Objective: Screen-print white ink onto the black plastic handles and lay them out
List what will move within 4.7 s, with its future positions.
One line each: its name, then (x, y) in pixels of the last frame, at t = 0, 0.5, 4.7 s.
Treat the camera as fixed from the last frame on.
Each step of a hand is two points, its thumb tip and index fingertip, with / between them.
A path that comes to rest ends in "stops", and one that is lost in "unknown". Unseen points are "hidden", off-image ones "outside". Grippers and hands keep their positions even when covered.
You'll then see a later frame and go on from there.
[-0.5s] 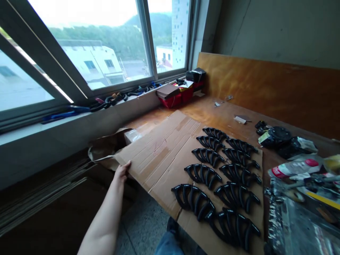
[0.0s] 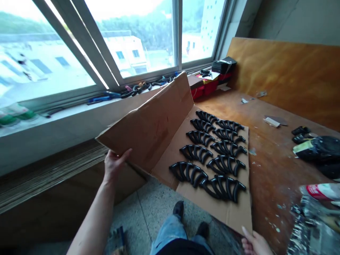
cardboard sheet with rows of black handles: (183, 152) (192, 149) (207, 150)
left hand: (132, 151)/(124, 150) (164, 192)/(158, 191) unknown

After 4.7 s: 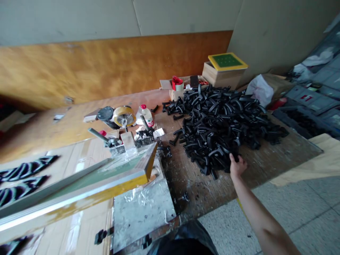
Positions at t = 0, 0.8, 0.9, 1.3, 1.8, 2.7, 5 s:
yellow-edged screen printing frame: (88, 186) (88, 186) (88, 186) (88, 186) (99, 175) (141, 197) (133, 156)
small squeegee: (128, 141) (128, 141) (128, 141) (128, 141) (128, 141) (131, 185) (105, 152)
black plastic handle: (234, 156) (181, 167) (174, 169) (144, 175) (144, 174) hidden (73, 239)

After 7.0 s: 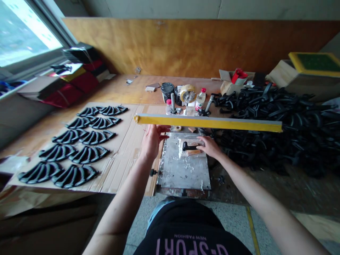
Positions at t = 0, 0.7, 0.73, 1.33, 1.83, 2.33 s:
yellow-edged screen printing frame: (202, 123) (195, 125) (195, 125) (199, 130) (189, 159) (189, 160)
small squeegee: (190, 111) (190, 111) (190, 111) (190, 111) (189, 126) (192, 138)
black plastic handle: (191, 147) (138, 165) stops
black plastic handle: hidden (217, 164) (217, 164) (190, 147) hidden hidden
right hand: (202, 142)/(201, 138) (221, 165)/(215, 164) (221, 164)/(215, 163) (192, 150)/(189, 148) (193, 130)/(192, 123) (194, 138)/(192, 137)

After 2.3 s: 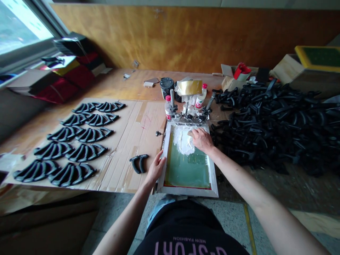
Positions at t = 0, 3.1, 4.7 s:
yellow-edged screen printing frame: (188, 158) (192, 156) (206, 122)
small squeegee: (191, 137) (193, 114) (193, 114)
left hand: (165, 157)/(163, 152) (154, 146)/(162, 145) (151, 123)/(161, 121)
right hand: (194, 137)/(192, 136) (212, 132)/(209, 129) (200, 142)/(200, 135)

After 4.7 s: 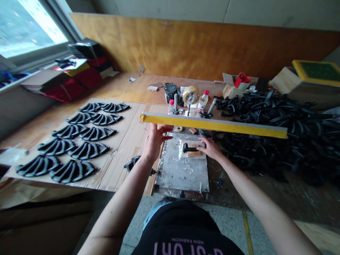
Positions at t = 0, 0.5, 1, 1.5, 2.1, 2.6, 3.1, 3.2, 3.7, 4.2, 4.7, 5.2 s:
yellow-edged screen printing frame: (207, 125) (202, 129) (202, 129) (194, 157) (188, 161) (189, 162) (204, 137) (208, 125) (209, 120) stops
small squeegee: (193, 113) (193, 113) (193, 113) (193, 113) (188, 148) (189, 143) (195, 116) stops
black plastic handle: hidden (143, 163) (143, 163) (143, 163) (143, 163) (143, 163) (143, 163) (143, 163) (143, 163) (135, 161) (138, 158) (138, 158)
black plastic handle: (191, 149) (128, 168) (125, 173) (125, 173) (125, 173) (125, 173) (125, 173) (125, 173) (125, 173) (125, 173) (118, 173) (119, 164)
black plastic handle: hidden (220, 147) (194, 148) hidden hidden hidden (191, 150) (192, 150) (150, 181) (103, 181) (93, 179) (95, 168)
left hand: (156, 123)/(165, 123) (136, 170)/(143, 176) unknown
right hand: (200, 145)/(201, 139) (210, 155)/(210, 155) (199, 151)/(195, 148) unknown

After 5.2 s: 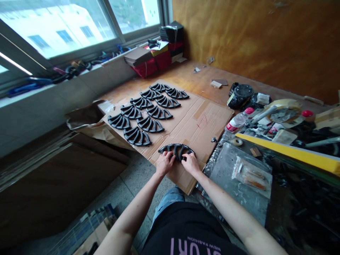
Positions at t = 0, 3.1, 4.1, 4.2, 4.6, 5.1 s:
yellow-edged screen printing frame: (295, 156) (295, 156) (295, 156) (295, 156) (295, 156) (245, 183)
black plastic handle: (186, 152) (214, 104) stops
black plastic handle: (181, 152) (209, 102) stops
black plastic handle: (175, 152) (203, 99) stops
black plastic handle: (170, 149) (197, 97) stops
black plastic handle: (164, 150) (194, 96) stops
black plastic handle: hidden outside (277, 193) (263, 185) (253, 173) hidden
right hand: (184, 160)/(183, 156) outside (275, 197)/(275, 189) (262, 188)/(262, 181) (246, 179)/(248, 167) (307, 186)/(301, 179)

